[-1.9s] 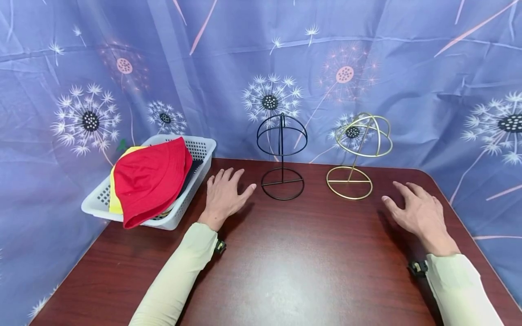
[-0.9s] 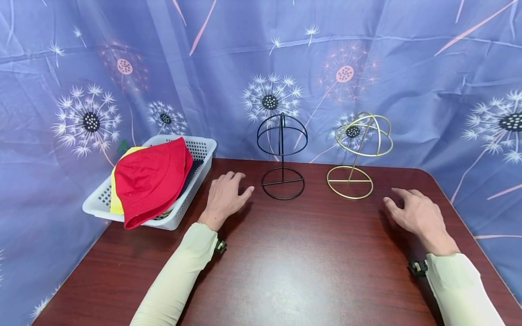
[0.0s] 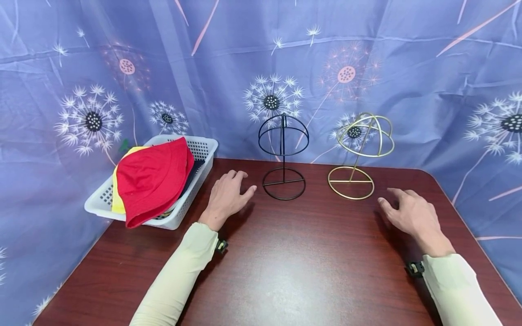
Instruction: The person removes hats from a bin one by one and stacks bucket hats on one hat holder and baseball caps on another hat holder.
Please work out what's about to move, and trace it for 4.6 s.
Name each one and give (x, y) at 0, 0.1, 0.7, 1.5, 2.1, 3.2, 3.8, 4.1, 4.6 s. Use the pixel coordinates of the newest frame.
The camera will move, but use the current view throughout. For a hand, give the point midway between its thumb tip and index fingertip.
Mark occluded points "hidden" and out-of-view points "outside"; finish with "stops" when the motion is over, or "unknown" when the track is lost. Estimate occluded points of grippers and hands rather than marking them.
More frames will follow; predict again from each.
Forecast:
left hand: (252, 182) (253, 182) (252, 180) (247, 177) (240, 176) (200, 168) (165, 161) (156, 161) (141, 160)
right hand: (387, 194) (386, 194) (371, 191) (350, 183) (330, 181) (292, 178) (268, 178) (259, 182) (240, 189)

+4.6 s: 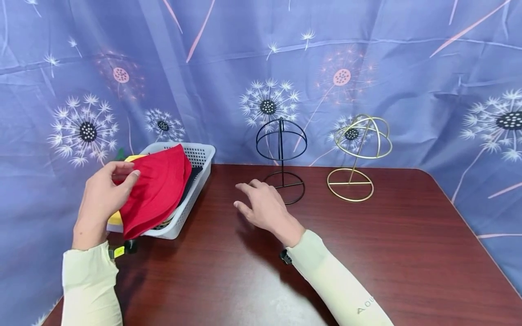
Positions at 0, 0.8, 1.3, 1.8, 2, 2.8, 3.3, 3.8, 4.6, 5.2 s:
red bucket hat: (156, 187) (156, 187) (156, 187) (156, 187) (150, 186) (148, 186) (147, 186) (147, 183) (144, 179) (143, 175)
left hand: (137, 169) (123, 171) (123, 175) (122, 176) (122, 176) (132, 184) (135, 183) (139, 175) (137, 163) (135, 159)
right hand: (238, 194) (208, 205) (193, 211) (179, 221) (176, 223) stops

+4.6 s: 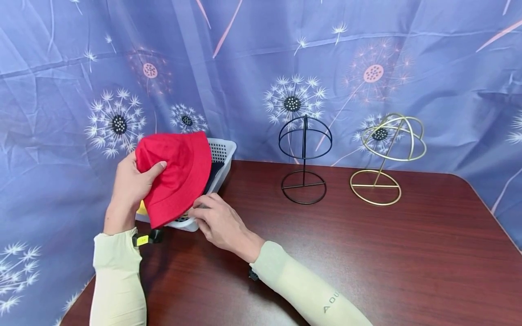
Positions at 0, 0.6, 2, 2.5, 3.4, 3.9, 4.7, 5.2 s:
red bucket hat: (175, 173) (175, 169) (183, 173) (203, 178) (244, 187) (269, 198) (294, 205) (297, 204)
left hand: (163, 157) (162, 153) (168, 150) (187, 152) (223, 163) (237, 173) (271, 189) (283, 179)
right hand: (194, 217) (195, 217) (222, 192) (246, 176) (283, 177) (302, 181) (313, 179) (312, 179)

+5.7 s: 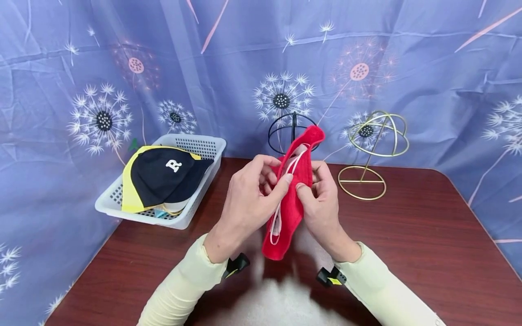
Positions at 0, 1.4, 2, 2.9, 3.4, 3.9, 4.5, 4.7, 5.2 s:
red bucket hat: (290, 192) (291, 160) (297, 158) (297, 153) (293, 137) (293, 121) (305, 124) (309, 130) (316, 144)
left hand: (287, 172) (237, 142) (225, 136) (224, 136) (222, 134) (222, 134) (236, 146) (235, 149) (245, 140)
right hand: (302, 176) (350, 156) (375, 146) (372, 141) (373, 141) (372, 140) (383, 135) (384, 135) (390, 132)

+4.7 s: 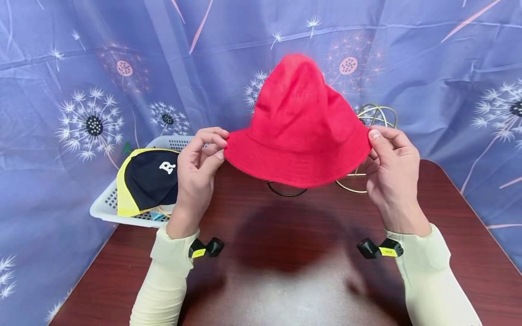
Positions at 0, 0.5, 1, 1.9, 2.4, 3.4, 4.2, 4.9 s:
red bucket hat: (298, 127) (306, 140) (314, 144) (357, 110) (375, 100) (379, 115) (377, 129) (374, 137)
left hand: (225, 149) (236, 139) (254, 142) (298, 106) (319, 94) (334, 112) (335, 133) (332, 142)
right hand: (373, 128) (378, 125) (383, 124) (427, 95) (439, 91) (432, 111) (427, 124) (419, 136)

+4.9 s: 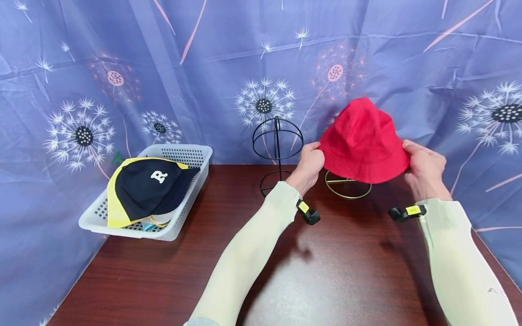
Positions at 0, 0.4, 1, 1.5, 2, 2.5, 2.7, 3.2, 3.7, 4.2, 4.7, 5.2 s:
red bucket hat: (363, 143) (361, 148) (358, 153) (357, 155) stops
left hand: (323, 148) (322, 151) (320, 157) (318, 158) (317, 159) (317, 158) (317, 160) (316, 170) (308, 177) (294, 179) (279, 180) (262, 177)
right hand: (406, 141) (402, 147) (398, 154) (395, 157) (398, 156) (403, 158) (404, 156) (398, 159) (370, 164) (338, 173) (317, 179) (299, 188)

